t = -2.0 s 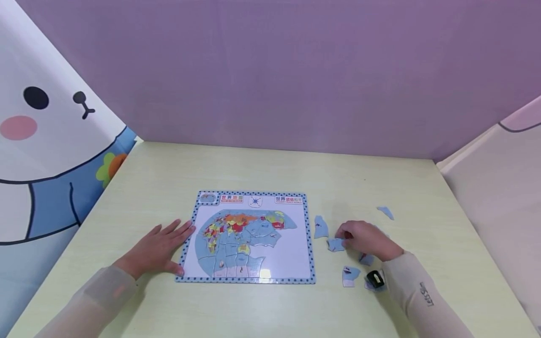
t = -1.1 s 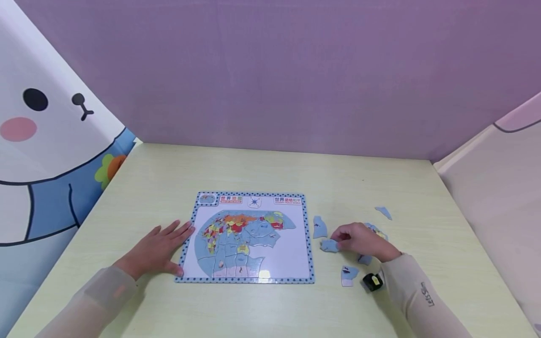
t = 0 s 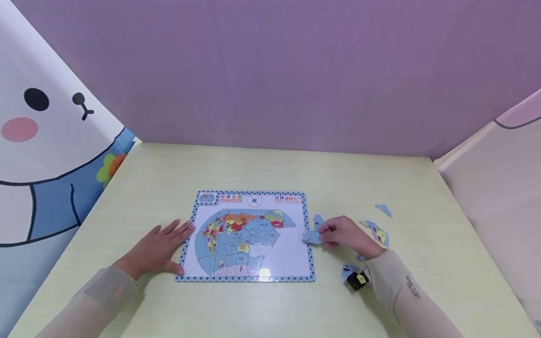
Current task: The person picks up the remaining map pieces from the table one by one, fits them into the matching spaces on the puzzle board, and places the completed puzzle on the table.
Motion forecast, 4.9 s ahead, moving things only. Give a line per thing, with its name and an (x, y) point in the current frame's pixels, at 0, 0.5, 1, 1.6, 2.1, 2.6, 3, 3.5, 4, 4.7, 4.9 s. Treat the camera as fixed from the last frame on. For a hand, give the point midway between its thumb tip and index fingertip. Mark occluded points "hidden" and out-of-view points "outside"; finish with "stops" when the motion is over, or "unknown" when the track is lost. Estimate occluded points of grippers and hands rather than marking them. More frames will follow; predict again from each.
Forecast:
light blue ocean puzzle piece: (312, 238) (306, 239) (299, 239) (285, 242) (277, 241) (267, 244) (262, 246) stops
right hand: (318, 238) (311, 239) (303, 237) (290, 240) (281, 239) (270, 242) (265, 244) (263, 246) stops

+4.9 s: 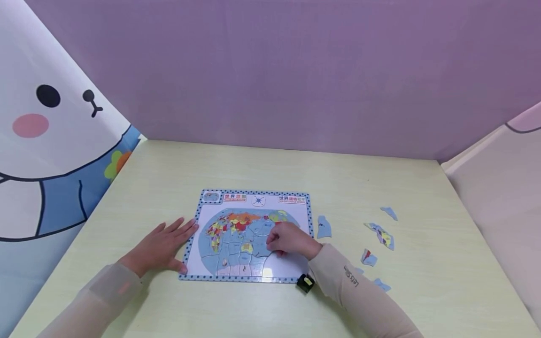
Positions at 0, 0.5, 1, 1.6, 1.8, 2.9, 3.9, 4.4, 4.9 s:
right hand: (265, 250) (265, 249) (266, 250) (267, 249) (267, 249) (265, 244) (265, 242) (278, 234) (299, 239)

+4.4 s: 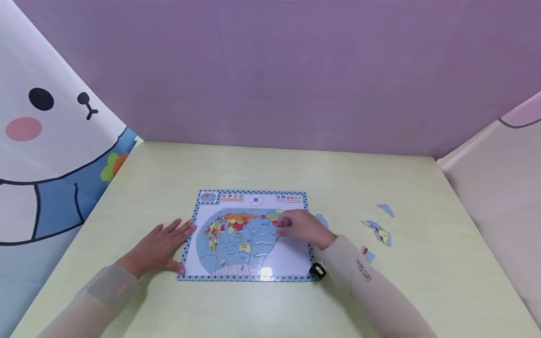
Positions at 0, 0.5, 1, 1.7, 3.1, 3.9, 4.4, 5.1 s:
blue puzzle piece with dark mark and pale pink edge: (353, 270) (353, 270) (353, 270) (353, 270) (351, 274) (350, 272) (349, 272) (342, 271)
right hand: (275, 233) (297, 237) (310, 246) (325, 256) (349, 274) (346, 276) (346, 276) (341, 268)

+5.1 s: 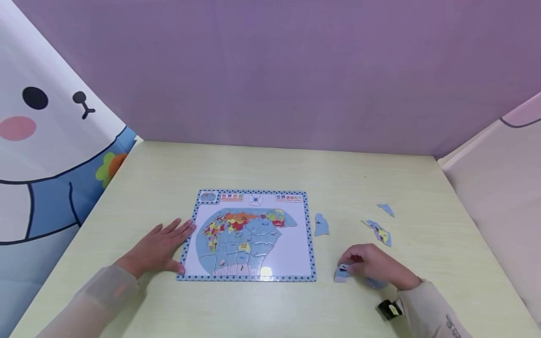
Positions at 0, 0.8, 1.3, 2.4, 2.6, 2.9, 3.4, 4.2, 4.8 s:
blue puzzle piece with dark mark and pale pink edge: (342, 272) (323, 265) (312, 259) (282, 261) (277, 261) (272, 263) (269, 263) stops
right hand: (342, 268) (325, 260) (315, 255) (284, 254) (279, 254) (273, 256) (270, 257) (269, 259) (266, 259)

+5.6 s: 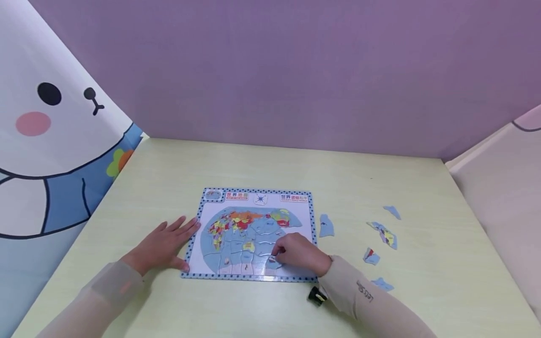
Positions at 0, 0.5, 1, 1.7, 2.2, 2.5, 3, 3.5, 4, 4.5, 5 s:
right hand: (271, 260) (271, 261) (269, 261) (269, 262) (269, 263) (269, 263) (269, 263) (269, 258) (273, 256) (281, 261) (297, 262)

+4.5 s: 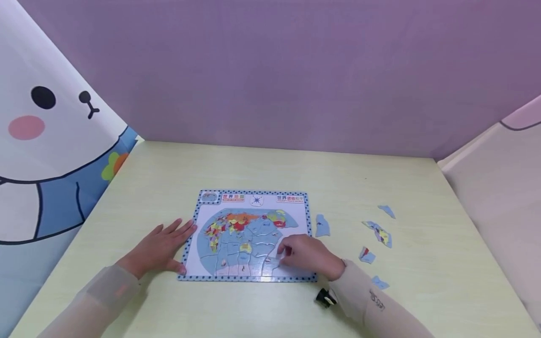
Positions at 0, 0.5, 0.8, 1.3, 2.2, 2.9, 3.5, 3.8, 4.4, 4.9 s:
right hand: (277, 261) (294, 261) (297, 263) (312, 256) (348, 244) (363, 243) (370, 244) (370, 245) (368, 248) (366, 250)

